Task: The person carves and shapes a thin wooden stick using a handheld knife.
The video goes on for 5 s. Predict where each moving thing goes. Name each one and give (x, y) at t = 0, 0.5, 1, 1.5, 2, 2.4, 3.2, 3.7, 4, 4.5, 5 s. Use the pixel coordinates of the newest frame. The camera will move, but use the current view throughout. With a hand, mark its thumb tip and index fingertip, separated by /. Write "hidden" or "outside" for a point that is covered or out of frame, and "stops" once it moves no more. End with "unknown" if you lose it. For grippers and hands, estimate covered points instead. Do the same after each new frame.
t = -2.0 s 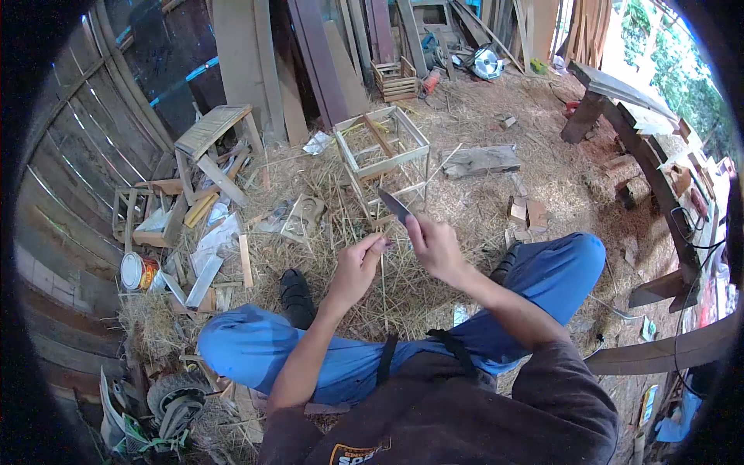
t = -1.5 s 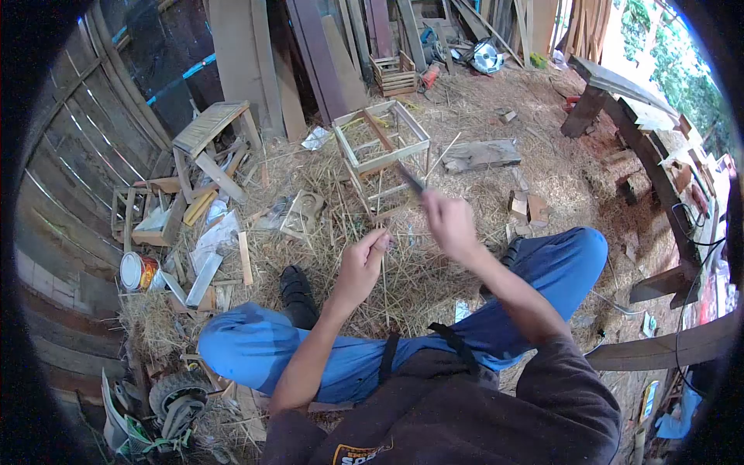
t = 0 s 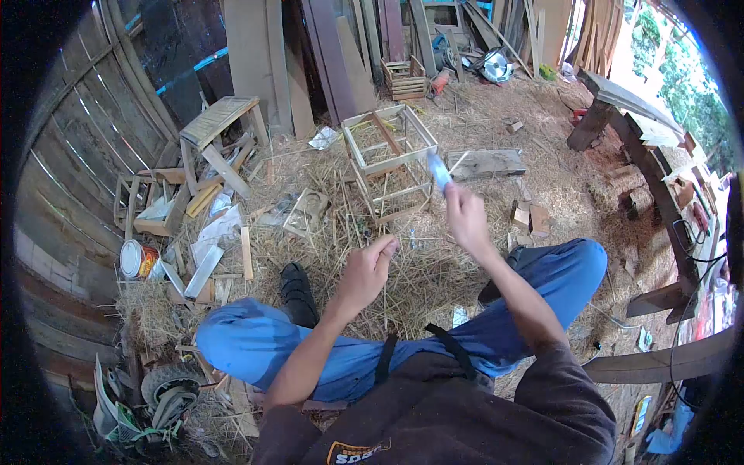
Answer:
steel-bladed knife: (443, 179) (404, 215) (401, 217) (428, 191) (429, 190) (430, 189) (447, 177) (431, 188) (435, 182) (425, 194) (410, 216)
left hand: (393, 247)/(393, 239) (388, 243)/(388, 240) (389, 241)/(388, 239) (390, 244)/(391, 242) (391, 242)/(395, 252) (390, 242)/(390, 256) (393, 249)/(385, 262) (392, 246)/(383, 257) stops
right hand: (450, 186)/(446, 202) (415, 219)/(416, 230) (409, 220)/(413, 230) (435, 198)/(435, 211) (435, 197)/(436, 211) (434, 198)/(433, 213) (452, 185)/(451, 202) (443, 190)/(436, 203) (441, 189)/(439, 207) (436, 197)/(435, 213) (419, 216)/(423, 230)

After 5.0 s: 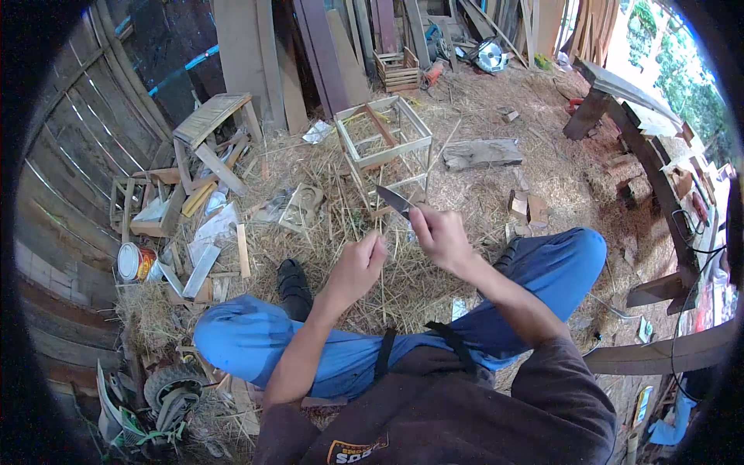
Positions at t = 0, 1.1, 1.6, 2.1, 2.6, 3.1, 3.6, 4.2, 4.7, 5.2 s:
steel-bladed knife: (405, 209) (434, 174) (393, 221) (408, 204) (437, 168) (450, 166) (441, 174) (413, 197) (427, 175) (449, 162)
left hand: (387, 239)/(378, 250) (386, 238)/(378, 248) (386, 234)/(380, 244) (385, 236)/(386, 244) (385, 240)/(390, 251) (386, 244)/(387, 247) (391, 246)/(392, 251) (385, 243)/(385, 244) (382, 239)/(382, 234) (389, 243)/(388, 240)
right hand: (414, 209)/(418, 222) (434, 185)/(433, 198) (405, 219)/(407, 229) (416, 206)/(415, 215) (441, 177)/(439, 192) (457, 171)/(454, 186) (443, 184)/(441, 198) (425, 198)/(423, 209) (437, 182)/(435, 197) (454, 167)/(449, 185)

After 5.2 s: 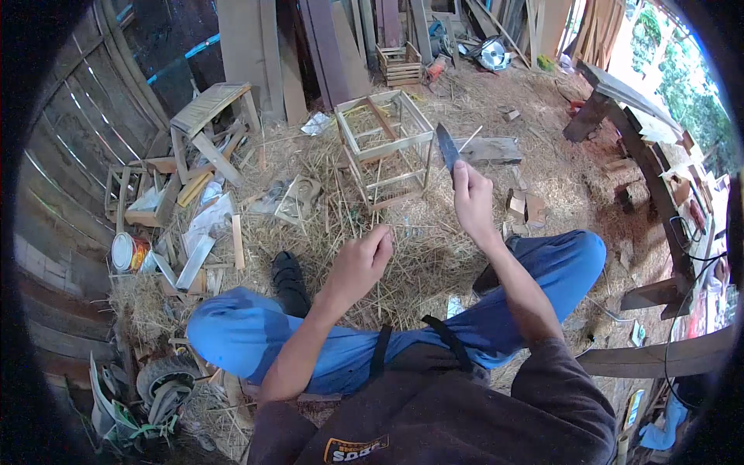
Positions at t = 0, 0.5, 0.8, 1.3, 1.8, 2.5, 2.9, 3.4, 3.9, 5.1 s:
steel-bladed knife: (452, 158) (416, 192) (448, 163) (436, 171) (418, 192) (417, 191) (408, 197) (423, 182) (396, 206) (413, 189)
thin wooden stick: (437, 178) (435, 174) (437, 177) (434, 178) (434, 174) (433, 172) (431, 172) (432, 171) (430, 168) (416, 162)
right hand: (457, 163)/(452, 181) (426, 196)/(425, 208) (451, 173)/(447, 185) (442, 179)/(438, 192) (424, 195)/(427, 209) (424, 196)/(424, 211) (422, 198)/(423, 211) (428, 191)/(428, 202) (406, 209)/(409, 221) (416, 198)/(415, 209)

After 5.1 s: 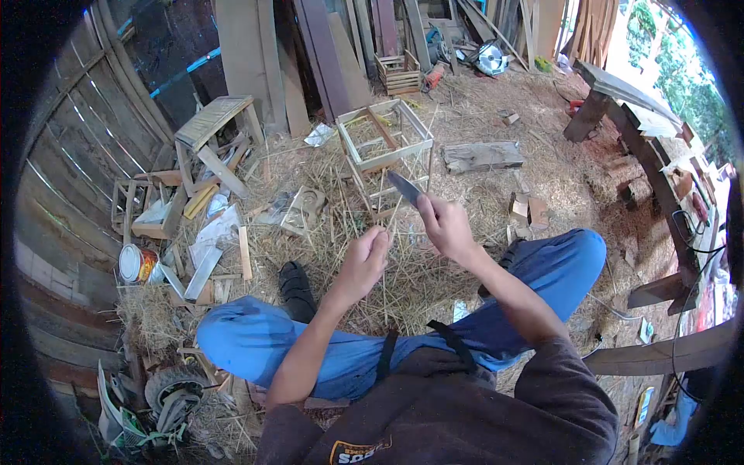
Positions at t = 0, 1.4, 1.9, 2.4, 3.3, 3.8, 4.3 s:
steel-bladed knife: (414, 196) (413, 204) (400, 218) (448, 168) (405, 208) (439, 171) (410, 204)
thin wooden stick: (415, 171) (437, 161) (438, 156) (439, 163) (441, 162) (435, 158) (427, 165)
right hand: (417, 205)/(416, 216) (409, 210)/(416, 226) (407, 218)/(414, 221) (446, 174)/(451, 192) (409, 215)/(414, 211) (432, 189)/(434, 191) (416, 208)/(420, 207)

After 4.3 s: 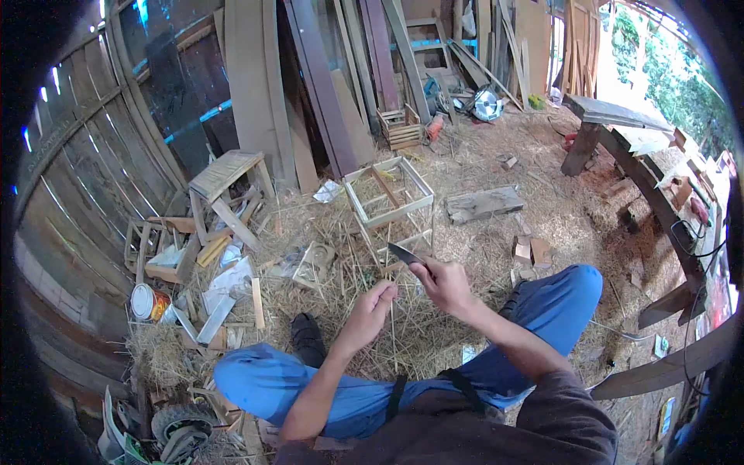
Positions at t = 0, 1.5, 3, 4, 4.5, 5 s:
steel-bladed knife: (412, 259) (446, 220) (404, 267) (405, 264) (439, 232) (434, 265)
thin wooden stick: (425, 223) (440, 236) (443, 221) (437, 227) (447, 226) (397, 270)
left hand: (393, 288)/(396, 295) (396, 288)/(402, 292) (392, 283)/(396, 283) (392, 285)/(395, 291) (394, 287)/(396, 287) (366, 271)/(354, 253)
right hand: (417, 263)/(421, 262) (446, 222)/(444, 243) (415, 268)/(413, 267) (414, 266)/(415, 270) (436, 240)/(441, 238) (417, 274)/(421, 274)

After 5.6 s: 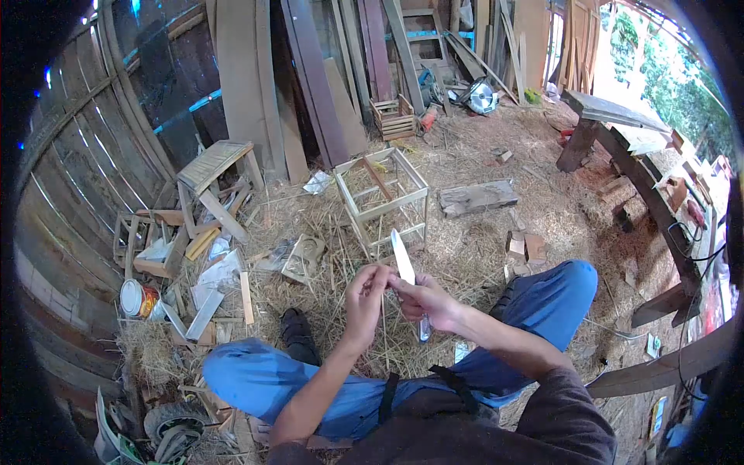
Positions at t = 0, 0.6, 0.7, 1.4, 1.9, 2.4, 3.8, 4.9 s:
steel-bladed knife: (407, 272) (393, 279) (394, 274) (381, 286) (398, 261) (390, 275) (397, 266) (430, 232)
thin wooden stick: (389, 282) (391, 289) (391, 288) (384, 299) (381, 275) (383, 289) (394, 273) (398, 259)
left hand: (382, 272)/(389, 272) (389, 286)/(393, 274) (389, 284)/(395, 276) (377, 289)/(384, 286) (378, 286)/(385, 284) (381, 286)/(386, 285) (388, 294)/(390, 279) (372, 284)/(373, 268)
right hand: (394, 280)/(385, 284) (398, 285)/(399, 264) (400, 280)/(402, 258) (390, 289)/(389, 273) (402, 269)/(405, 256) (396, 280)/(401, 260) (402, 272)/(402, 268) (436, 240)/(436, 229)

